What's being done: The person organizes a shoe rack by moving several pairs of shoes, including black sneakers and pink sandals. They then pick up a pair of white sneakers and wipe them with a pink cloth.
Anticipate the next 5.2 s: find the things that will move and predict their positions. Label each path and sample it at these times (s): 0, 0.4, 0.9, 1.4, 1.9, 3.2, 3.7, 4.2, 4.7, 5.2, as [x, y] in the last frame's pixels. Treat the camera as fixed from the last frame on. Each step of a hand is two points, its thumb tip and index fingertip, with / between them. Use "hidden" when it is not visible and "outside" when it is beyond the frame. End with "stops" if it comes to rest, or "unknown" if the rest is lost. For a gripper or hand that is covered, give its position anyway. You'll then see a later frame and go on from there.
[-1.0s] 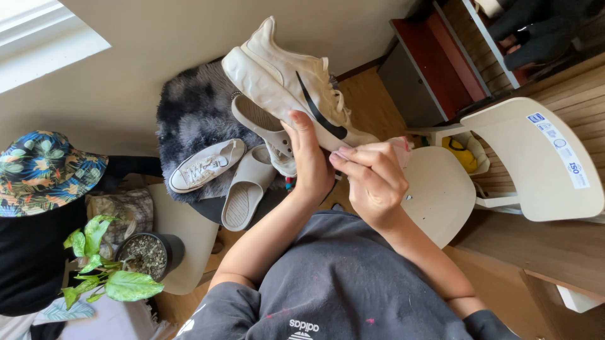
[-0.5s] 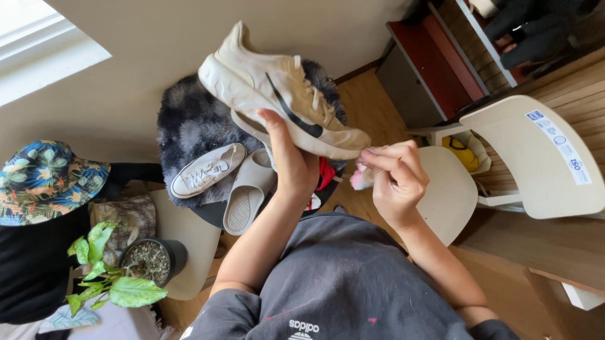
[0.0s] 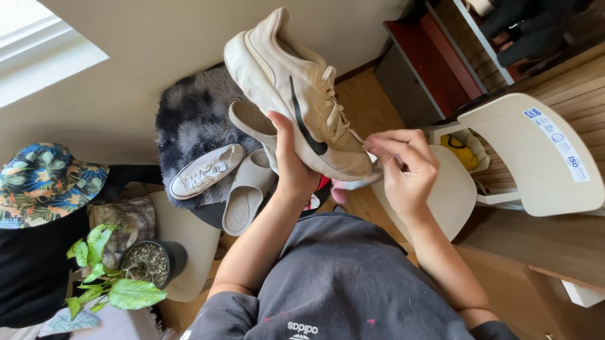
white Nike sneaker: [298, 99] [309, 100] [308, 94] [349, 114] [321, 108] [314, 109] [329, 123] [336, 119] [329, 108] [333, 120]
pink cloth: [357, 183] [351, 198] [340, 204] [350, 212] [358, 197] [369, 168] [335, 117] [343, 117] [335, 128] [331, 126]
left hand: [266, 116]/[313, 97] [263, 103]/[309, 91] [260, 94]/[303, 84] [311, 106]/[356, 114] [277, 96]/[321, 94] [274, 98]/[318, 93] [294, 111]/[340, 107] [304, 115]/[346, 111] [291, 110]/[338, 100] [297, 113]/[345, 113]
right hand: [373, 141]/[370, 142] [351, 174]/[348, 179] [330, 197]/[327, 197] [336, 160]/[330, 169] [364, 175]/[355, 178] [376, 144]/[360, 146] [340, 119]/[334, 114] [335, 132]/[338, 112] [332, 132]/[335, 105] [317, 137]/[327, 113]

